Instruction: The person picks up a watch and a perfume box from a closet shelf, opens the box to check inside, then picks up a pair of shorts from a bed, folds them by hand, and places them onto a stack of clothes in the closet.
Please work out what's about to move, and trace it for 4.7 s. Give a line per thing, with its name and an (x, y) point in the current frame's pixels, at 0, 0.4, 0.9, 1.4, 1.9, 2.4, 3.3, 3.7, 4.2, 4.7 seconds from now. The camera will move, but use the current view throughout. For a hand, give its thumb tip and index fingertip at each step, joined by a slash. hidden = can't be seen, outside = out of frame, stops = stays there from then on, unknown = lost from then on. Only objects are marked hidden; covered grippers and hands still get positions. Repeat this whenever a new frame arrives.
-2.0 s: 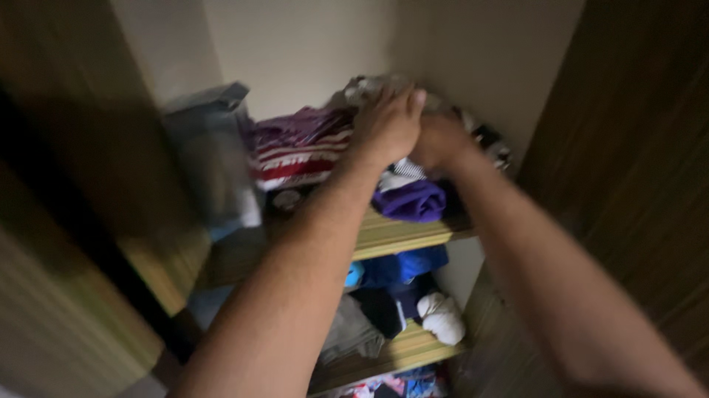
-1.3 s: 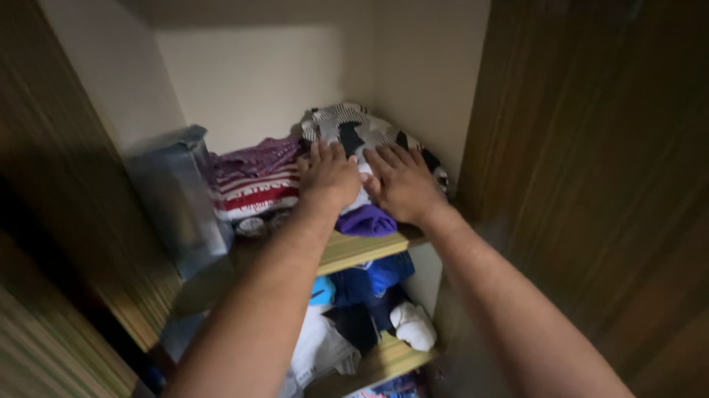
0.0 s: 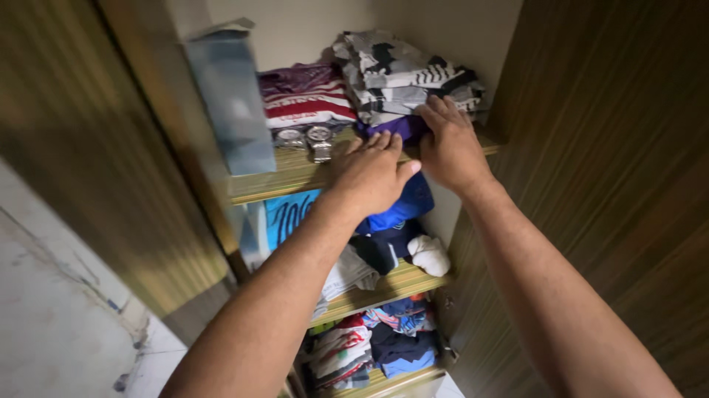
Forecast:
silver watch with dark dial: (320, 138) (329, 140) (340, 143) (313, 142) (287, 141) (297, 154) (349, 116) (413, 223) (437, 252) (454, 278)
left hand: (413, 159)/(394, 134) (321, 146)/(322, 121) (324, 167)/(321, 134) (312, 173)/(313, 153) (283, 193)/(276, 171) (287, 205)/(280, 190) (327, 172)/(324, 155) (409, 232)/(404, 227) (432, 256)/(434, 242) (457, 280)/(443, 274)
right hand: (429, 133)/(419, 104) (326, 166)/(319, 137) (359, 156)/(355, 150) (320, 150)/(315, 137) (284, 159)/(296, 137) (286, 167)/(303, 151) (331, 133)/(360, 110) (397, 238)/(423, 212) (425, 275)/(431, 249) (454, 299)/(454, 265)

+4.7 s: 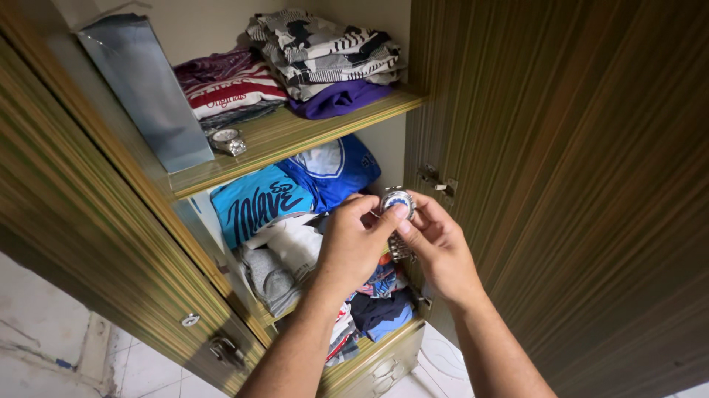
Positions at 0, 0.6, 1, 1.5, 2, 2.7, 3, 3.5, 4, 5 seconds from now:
silver watch with dark dial: (398, 207) (400, 212) (398, 209) (337, 123) (268, 123) hidden hidden hidden hidden (245, 122)
silvery blue perfume box: (150, 95) (150, 95) (150, 95) (150, 95) (150, 95) (150, 95) (150, 95) (155, 86) (150, 87) (374, 213)
left hand: (400, 207)/(390, 207) (402, 215)/(405, 219) (404, 211)/(403, 208) (308, 152)/(279, 126) (280, 157)/(247, 129) (249, 167)/(225, 135) (245, 174)/(222, 148) (252, 180)/(233, 144) (271, 180)/(238, 143) (335, 236)/(375, 233)
right hand: (400, 222)/(396, 196) (410, 231)/(395, 218) (401, 229)/(390, 219) (343, 139)/(345, 147) (262, 113)/(267, 113) (223, 113)/(229, 99) (211, 126)/(215, 87) (170, 117)/(166, 89) (170, 120)/(166, 83) (392, 243)/(394, 187)

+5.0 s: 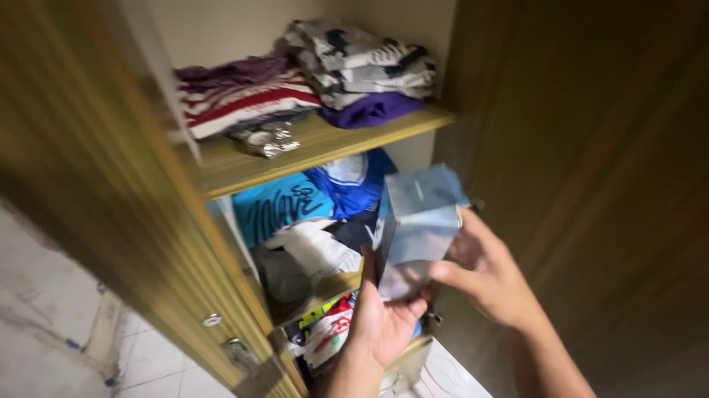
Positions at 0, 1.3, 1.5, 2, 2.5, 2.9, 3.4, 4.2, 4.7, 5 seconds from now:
silvery blue perfume box: (415, 230) (465, 304) (454, 306) (457, 317) (449, 323) (446, 301) (446, 258) (453, 265) (450, 273) (445, 273)
white perfume bottle: hidden hidden (476, 277) (483, 272) (492, 266) (501, 260) (531, 233) (547, 239) (507, 217) (476, 241)
left hand: (366, 248)/(407, 248) (423, 306)/(451, 313) (420, 307)/(446, 317) (418, 308)/(444, 316) (402, 304)/(427, 310) (397, 285)/(424, 292) (383, 256)/(403, 251) (389, 258)/(412, 251) (414, 265)/(448, 272) (415, 275)/(444, 280)
right hand: (432, 263)/(435, 204) (495, 302)/(499, 271) (480, 318)/(482, 298) (495, 311)/(477, 282) (500, 319)/(466, 281) (532, 251)/(531, 242) (607, 221)/(596, 212) (611, 225)/(607, 226) (497, 223)/(508, 217) (477, 249)/(475, 237)

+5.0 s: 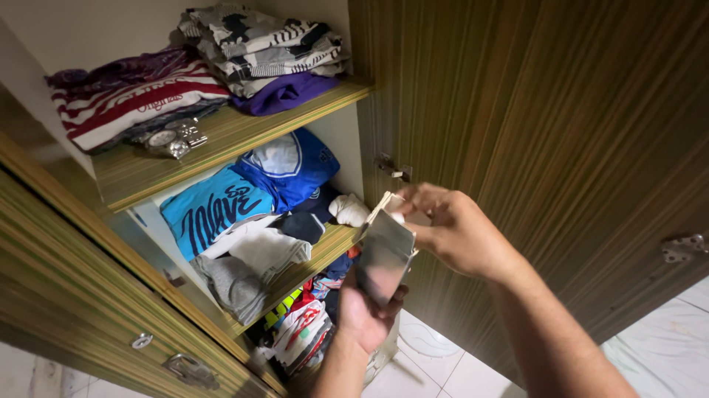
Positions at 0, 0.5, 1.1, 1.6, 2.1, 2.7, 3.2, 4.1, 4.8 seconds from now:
silvery blue perfume box: (384, 254) (387, 245) (390, 245) (384, 240) (385, 238) (377, 236) (375, 232) (355, 226) (318, 207)
left hand: (359, 261)/(387, 260) (358, 250)/(388, 245) (363, 251)/(379, 266) (354, 250)/(377, 252) (350, 251)/(388, 253) (343, 250)/(386, 252) (337, 251)/(379, 259) (321, 253)/(353, 249) (293, 244)/(319, 230)
right hand: (398, 226)/(396, 216) (408, 211)/(401, 192) (402, 189)/(391, 165) (415, 172)/(406, 153) (429, 192)/(417, 172) (416, 194)/(410, 177) (417, 188)/(410, 179) (376, 227)/(376, 181) (329, 241)/(336, 178)

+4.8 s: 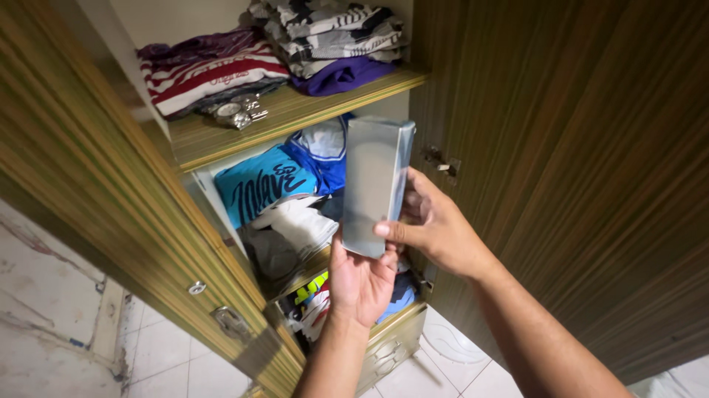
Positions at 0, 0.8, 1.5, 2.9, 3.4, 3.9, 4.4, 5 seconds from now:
silvery blue perfume box: (374, 188) (232, 63) (170, 76) stops
left hand: (341, 224)/(368, 214) (229, 180)/(219, 159) (249, 192)/(237, 170) (242, 191)/(223, 163) (259, 200)/(244, 173) (265, 203)/(250, 177) (267, 207)/(257, 179) (308, 187)/(306, 161)
right hand: (381, 224)/(393, 162) (225, 104)/(232, 55) (190, 122)/(186, 75) (227, 126)/(228, 102) (237, 121)/(231, 108) (237, 131)/(234, 106) (225, 121)/(235, 119) (344, 100)/(340, 66)

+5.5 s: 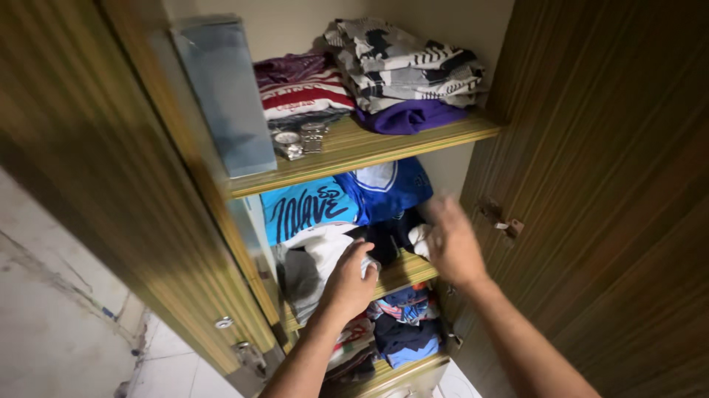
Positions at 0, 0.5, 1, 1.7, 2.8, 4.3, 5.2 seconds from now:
mirrored wooden closet door: (94, 254) (94, 254) (94, 254) (94, 254) (94, 254) (94, 254) outside
left hand: (374, 264)/(370, 242) (420, 280)/(425, 255) (433, 265)/(429, 238) (387, 261)/(370, 233) (440, 368)/(447, 330) outside outside
right hand: (432, 235)/(438, 200) (443, 303)/(440, 273) (473, 321)/(478, 287) (497, 357)/(521, 321) outside outside outside

